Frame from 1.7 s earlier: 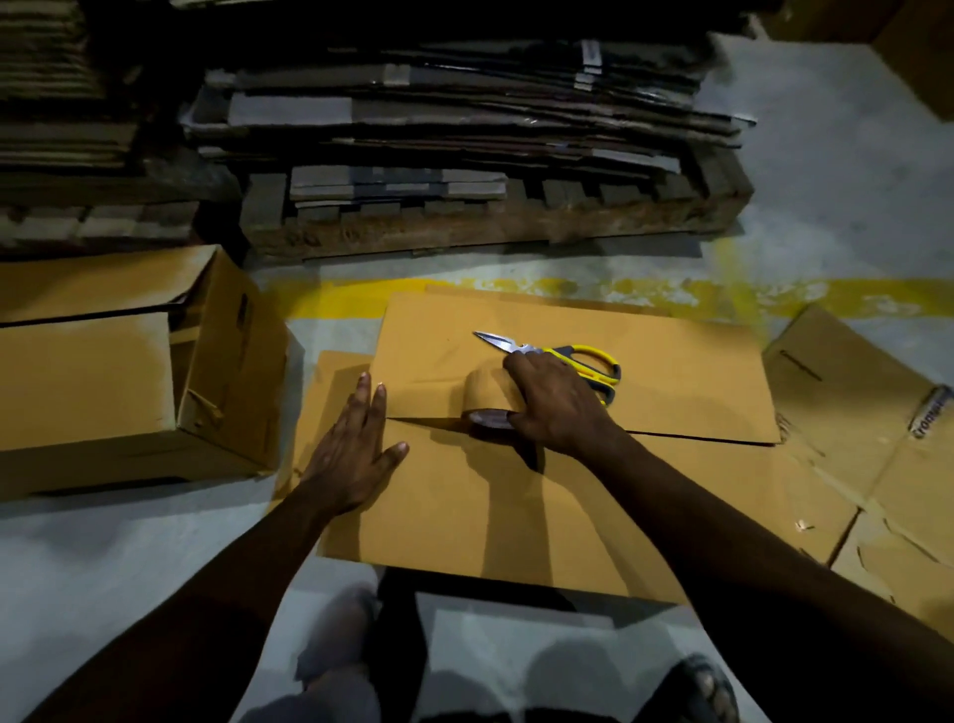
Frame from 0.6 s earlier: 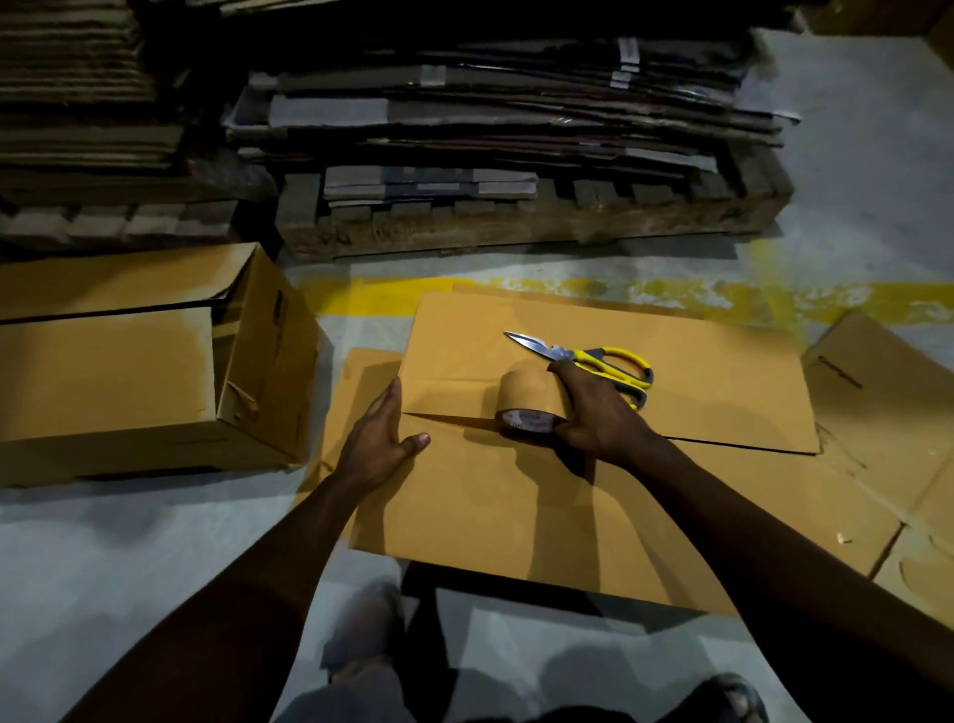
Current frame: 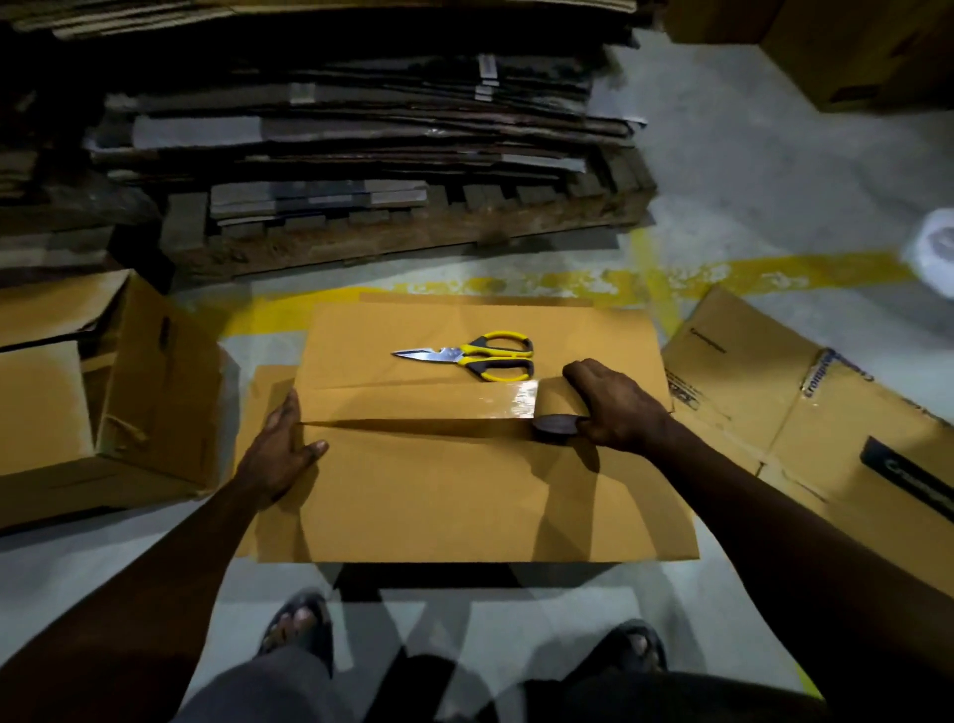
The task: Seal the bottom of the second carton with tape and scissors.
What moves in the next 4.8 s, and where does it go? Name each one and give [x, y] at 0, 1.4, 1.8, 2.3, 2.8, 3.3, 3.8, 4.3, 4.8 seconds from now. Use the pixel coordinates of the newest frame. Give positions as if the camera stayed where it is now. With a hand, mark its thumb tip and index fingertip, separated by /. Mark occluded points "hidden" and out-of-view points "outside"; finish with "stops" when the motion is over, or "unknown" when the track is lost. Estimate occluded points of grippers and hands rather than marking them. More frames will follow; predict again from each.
brown packing tape roll: [559, 407] [624, 400] [614, 403] [677, 399] [666, 400] [710, 413] [698, 420] stops
left hand: [324, 443]/[289, 391] [521, 465]/[524, 406] [580, 454]/[575, 396] [589, 456]/[570, 400] [606, 455]/[590, 399] [607, 456]/[588, 398] [604, 455]/[598, 400] [547, 460]/[541, 406] [395, 444]/[366, 402]
right hand: [556, 427]/[567, 386] [629, 413]/[629, 360] [628, 418]/[624, 363] [661, 410]/[681, 368] [681, 415]/[681, 366] [724, 429]/[732, 391] [703, 431]/[718, 397] [577, 394]/[579, 342] [484, 379]/[478, 361]

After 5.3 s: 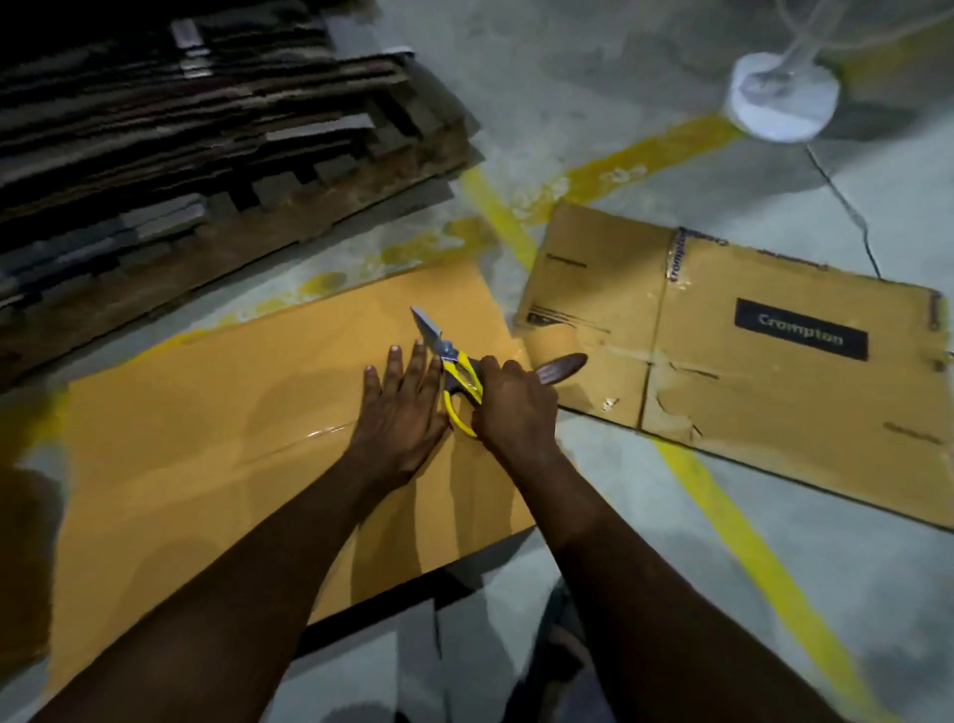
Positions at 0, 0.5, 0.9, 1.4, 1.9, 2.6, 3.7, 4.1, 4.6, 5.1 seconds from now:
brown packing tape roll: [555, 353] [555, 355] [555, 346] [586, 343] [572, 343] [554, 349] [563, 349] [564, 348] [559, 349] [564, 318]
yellow-handled scissors: [459, 371] [488, 378] [488, 378] [488, 378] [488, 378] [488, 388] [584, 433] [573, 421] [570, 422] [598, 433]
left hand: [448, 409]/[435, 364] [489, 334]/[491, 303] [500, 335]/[503, 313] [544, 297]/[551, 291] [556, 296]/[567, 310] [550, 290]/[565, 318] [549, 293]/[566, 317] [551, 289]/[562, 312] [555, 291]/[566, 323] [554, 267]/[567, 304]
right hand: [478, 398]/[485, 371] [588, 345]/[561, 369] [574, 327]/[560, 344] [583, 342]/[582, 345] [583, 339]/[580, 349] [489, 419]/[512, 369] [577, 431]/[574, 440] [556, 416]/[563, 427] [554, 423]/[563, 427] [574, 428]/[594, 440]

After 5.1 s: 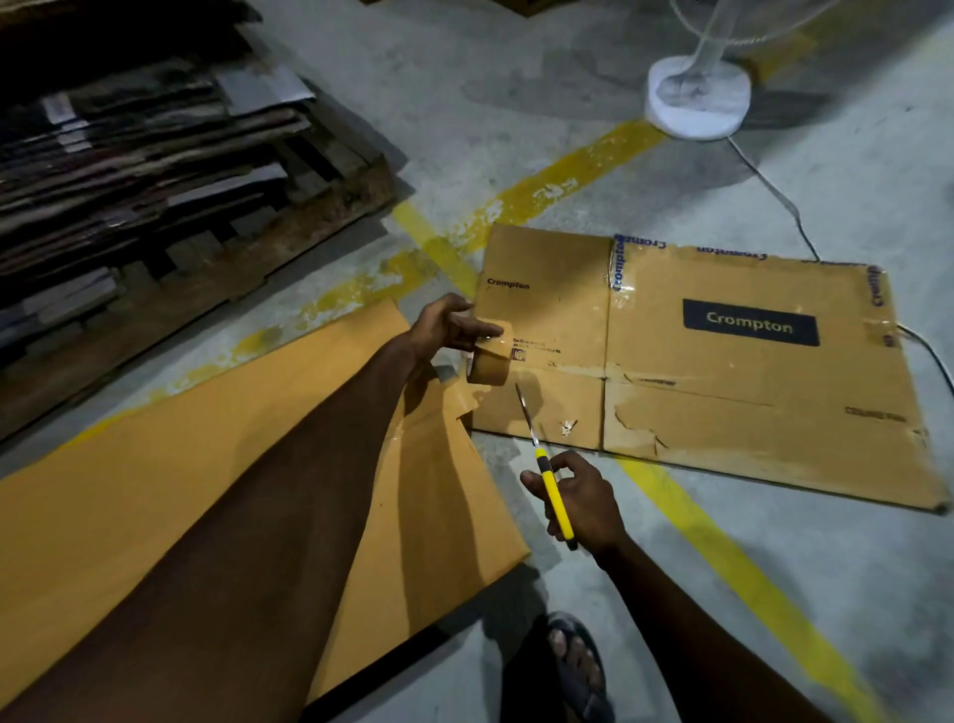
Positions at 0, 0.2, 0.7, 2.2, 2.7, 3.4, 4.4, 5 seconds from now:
brown packing tape roll: [490, 355] [475, 311] [206, 426] outside [11, 595] [43, 624] outside [67, 471]
yellow-handled scissors: [547, 470] [529, 437] [363, 480] [407, 408] stops
plain brown carton: [253, 504] [253, 504] [253, 504] [253, 504] [306, 473] [377, 431] [387, 423] [387, 423]
left hand: [472, 303]/[496, 338] [430, 257]/[478, 287] [132, 374]/[213, 370] outside unknown
right hand: [517, 471]/[543, 478] [503, 446]/[539, 441] [370, 507]/[397, 489] [419, 433]/[461, 412] unknown

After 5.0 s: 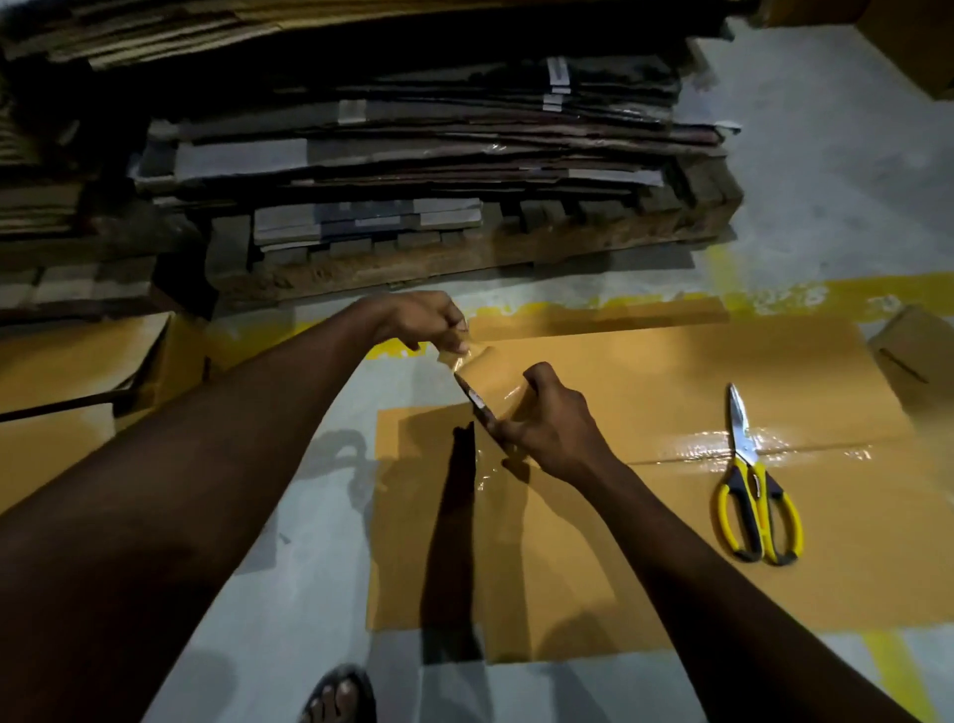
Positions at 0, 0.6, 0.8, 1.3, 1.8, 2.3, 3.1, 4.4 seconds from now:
brown packing tape roll: [495, 385] [480, 402] [475, 407] [473, 409] [471, 401] [465, 498] [459, 558] [447, 569]
left hand: [465, 352]/[461, 351] [474, 331]/[476, 330] [470, 333]/[474, 335] [476, 344]/[483, 329] [484, 349]/[472, 350] [485, 346]/[487, 341] [432, 463]/[424, 465] [457, 572]/[454, 555]
right hand: [491, 423]/[520, 379] [474, 384]/[479, 395] [472, 405]/[466, 400] [470, 399]/[467, 406] [471, 402]/[480, 428] [454, 506]/[452, 498] [460, 535]/[483, 556] [543, 614]/[511, 529]

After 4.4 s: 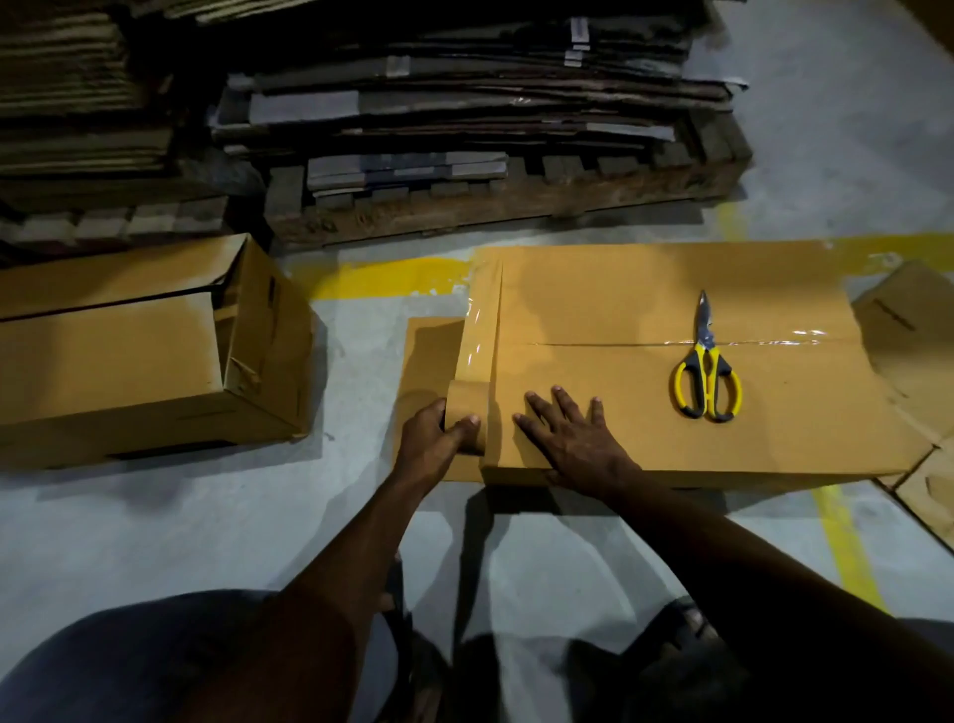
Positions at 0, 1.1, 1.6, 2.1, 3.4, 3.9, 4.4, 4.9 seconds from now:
brown packing tape roll: [467, 416] [468, 514] [475, 519] [479, 517] [480, 522] [480, 540] [471, 562] [474, 565]
yellow-handled scissors: [705, 359] [705, 359] [705, 359] [705, 359] [705, 359] [705, 359] [705, 359] [562, 378]
left hand: [474, 417]/[472, 408] [463, 472]/[464, 491] [478, 483]/[479, 500] [483, 488]/[474, 494] [480, 494]/[477, 505] [486, 498]/[476, 493] [482, 509]/[460, 496] [480, 521]/[477, 510]
right hand: [542, 474]/[519, 407] [546, 474]/[520, 408] [546, 474]/[520, 409] [538, 470]/[523, 410] [533, 476]/[495, 446] [529, 472]/[489, 442] [534, 471]/[491, 441] [597, 429]/[613, 415]

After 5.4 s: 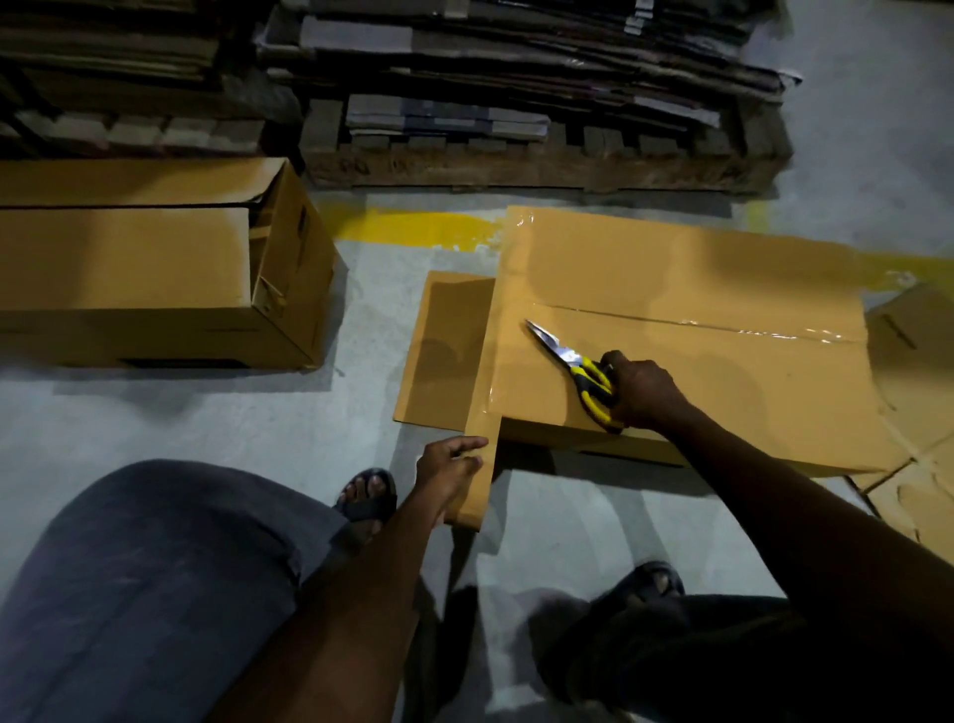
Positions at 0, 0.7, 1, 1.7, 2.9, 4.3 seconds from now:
brown packing tape roll: [468, 499] [469, 503] [468, 502] [468, 502] [438, 445] [410, 308]
yellow-handled scissors: [584, 373] [596, 457] [579, 451] [556, 450] [598, 436] [596, 348]
left hand: [481, 460]/[486, 440] [480, 460]/[489, 443] [479, 460]/[488, 442] [477, 460]/[485, 444] [448, 407]/[471, 403] [419, 279]/[442, 261]
right hand: [600, 410]/[607, 371] [588, 484]/[591, 453] [571, 473]/[577, 448] [544, 472]/[557, 450] [589, 438]/[602, 418] [483, 425]/[500, 375]

